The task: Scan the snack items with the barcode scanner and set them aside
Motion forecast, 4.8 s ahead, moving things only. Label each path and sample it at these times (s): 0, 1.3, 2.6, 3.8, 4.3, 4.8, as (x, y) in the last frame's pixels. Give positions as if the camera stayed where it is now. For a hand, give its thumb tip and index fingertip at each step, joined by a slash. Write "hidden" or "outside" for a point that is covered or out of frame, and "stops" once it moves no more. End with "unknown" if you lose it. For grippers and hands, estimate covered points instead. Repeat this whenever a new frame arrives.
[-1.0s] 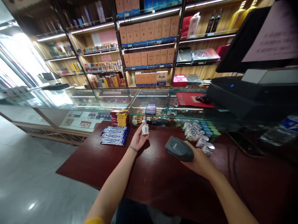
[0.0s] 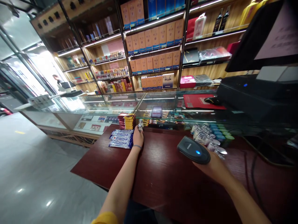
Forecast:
dark gray barcode scanner: (193, 150) (220, 140) (280, 144) (183, 154) (193, 149) (199, 149)
small pink candy bottle: (221, 153) hidden (215, 152) hidden (148, 128) (150, 125)
left hand: (142, 131)/(140, 125) (146, 128)/(142, 122) (216, 157)/(213, 146) unknown
right hand: (192, 158)/(189, 147) (211, 146)/(212, 145) (257, 146)/(259, 155) (186, 163)/(182, 154) (191, 157)/(189, 146) (195, 156)/(193, 149)

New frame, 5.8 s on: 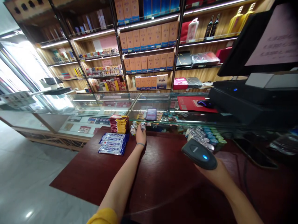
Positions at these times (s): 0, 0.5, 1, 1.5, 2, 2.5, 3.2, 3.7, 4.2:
dark gray barcode scanner: (199, 154) (205, 150) (249, 148) (270, 151) (270, 151) (242, 149) (181, 163) (184, 159) (187, 158)
small pink candy bottle: (209, 147) (209, 147) (209, 147) (209, 148) (208, 152) (164, 138) (143, 134) (136, 133) (141, 131)
left hand: (145, 129)/(142, 123) (147, 134)/(142, 125) (178, 144)/(174, 136) (210, 156)/(204, 141) (211, 157)/(207, 146) (164, 140)/(157, 130) (141, 133)/(143, 130) (140, 134)/(134, 128) (144, 134)/(140, 127)
right hand: (194, 162)/(193, 153) (197, 156)/(197, 152) (231, 151)/(235, 161) (250, 153)/(252, 164) (248, 153)/(252, 165) (226, 153)/(229, 158) (183, 172)/(180, 163) (185, 169)/(183, 155) (188, 167)/(186, 154)

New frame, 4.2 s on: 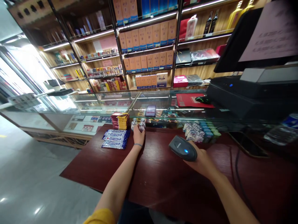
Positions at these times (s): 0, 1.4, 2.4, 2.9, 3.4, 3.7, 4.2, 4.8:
dark gray barcode scanner: (183, 148) (230, 136) (236, 137) (188, 144) (171, 156) (172, 156) (176, 152) (177, 152)
small yellow candy bottle: hidden (192, 135) (179, 134) (145, 135) (143, 135) (143, 135) (130, 129) (133, 130)
left hand: (144, 130)/(140, 124) (185, 136)/(181, 125) (182, 138)/(175, 128) (144, 134)/(144, 128) (142, 133)/(143, 127) (141, 134)/(142, 127) (132, 131)/(129, 125) (134, 133)/(132, 126)
right hand: (184, 156)/(182, 145) (219, 140)/(222, 138) (222, 141)/(225, 142) (187, 152)/(188, 140) (175, 165)/(172, 155) (175, 164)/(171, 154) (176, 160)/(174, 149) (177, 159)/(175, 149)

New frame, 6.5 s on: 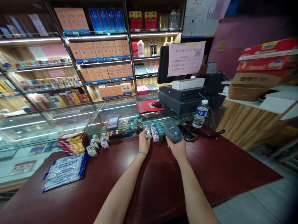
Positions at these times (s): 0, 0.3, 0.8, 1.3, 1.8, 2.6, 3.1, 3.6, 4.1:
dark gray barcode scanner: (172, 131) (171, 132) (153, 140) (130, 168) (131, 166) (140, 154) (140, 155) (147, 146) (167, 134)
small yellow candy bottle: (148, 133) (143, 135) (112, 148) (103, 153) (103, 153) (83, 157) (87, 156) stops
left hand: (150, 137)/(148, 131) (145, 137)/(142, 132) (109, 148)/(109, 141) (99, 149)/(105, 146) (99, 150)/(103, 146) (88, 159)/(82, 153) (89, 161)/(86, 152) (86, 154)/(79, 149) (135, 135)/(131, 129)
right hand: (166, 136)/(170, 131) (165, 136)/(169, 132) (149, 147)/(152, 139) (135, 174)/(129, 161) (135, 172)/(130, 163) (140, 161)/(140, 153) (140, 162)/(139, 151) (145, 154)/(147, 143) (162, 139)/(164, 136)

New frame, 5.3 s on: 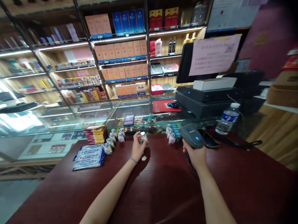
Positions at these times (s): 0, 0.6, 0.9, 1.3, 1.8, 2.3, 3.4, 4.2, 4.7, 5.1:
dark gray barcode scanner: hidden (148, 160) (148, 164) (150, 159) (156, 154) (158, 153) (164, 146) (200, 135) (200, 136) (191, 137)
small yellow candy bottle: (144, 138) (122, 148) (123, 147) (124, 147) (96, 151) (103, 155) hidden (105, 156) stops
small pink candy bottle: (171, 138) (171, 138) (171, 138) (171, 138) (171, 138) (171, 138) hidden (171, 136) (171, 138) (147, 137)
left hand: (146, 140)/(141, 133) (119, 146)/(121, 139) (119, 145)/(121, 139) (120, 146)/(120, 137) (101, 152)/(94, 146) (107, 158)/(103, 151) (114, 153)/(110, 146) (173, 141)/(168, 132) (172, 142)/(172, 134) (148, 138)/(142, 130)

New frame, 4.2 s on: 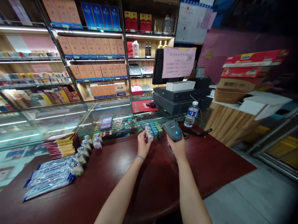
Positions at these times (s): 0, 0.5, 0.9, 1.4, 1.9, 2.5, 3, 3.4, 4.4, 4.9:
dark gray barcode scanner: (172, 130) (172, 131) (165, 133) (133, 156) (129, 165) (133, 156) (134, 155) (135, 155) (135, 154) (155, 135)
small pink candy bottle: (149, 134) (150, 136) (126, 138) (97, 150) (98, 151) (97, 149) (93, 150) stops
left hand: (151, 139)/(146, 131) (151, 140)/(150, 132) (127, 140)/(121, 132) (95, 149)/(98, 145) (94, 149)/(100, 144) (98, 149)/(93, 144) (97, 152)/(92, 146) (97, 151)/(92, 144) (99, 150)/(90, 145) (131, 139)/(126, 132)
right hand: (167, 135)/(170, 133) (167, 135)/(171, 133) (159, 139)/(163, 134) (137, 162)/(134, 151) (133, 170)/(131, 165) (135, 163)/(134, 155) (135, 161)/(135, 154) (135, 162)/(135, 154) (136, 160)/(136, 153) (154, 142)/(156, 134)

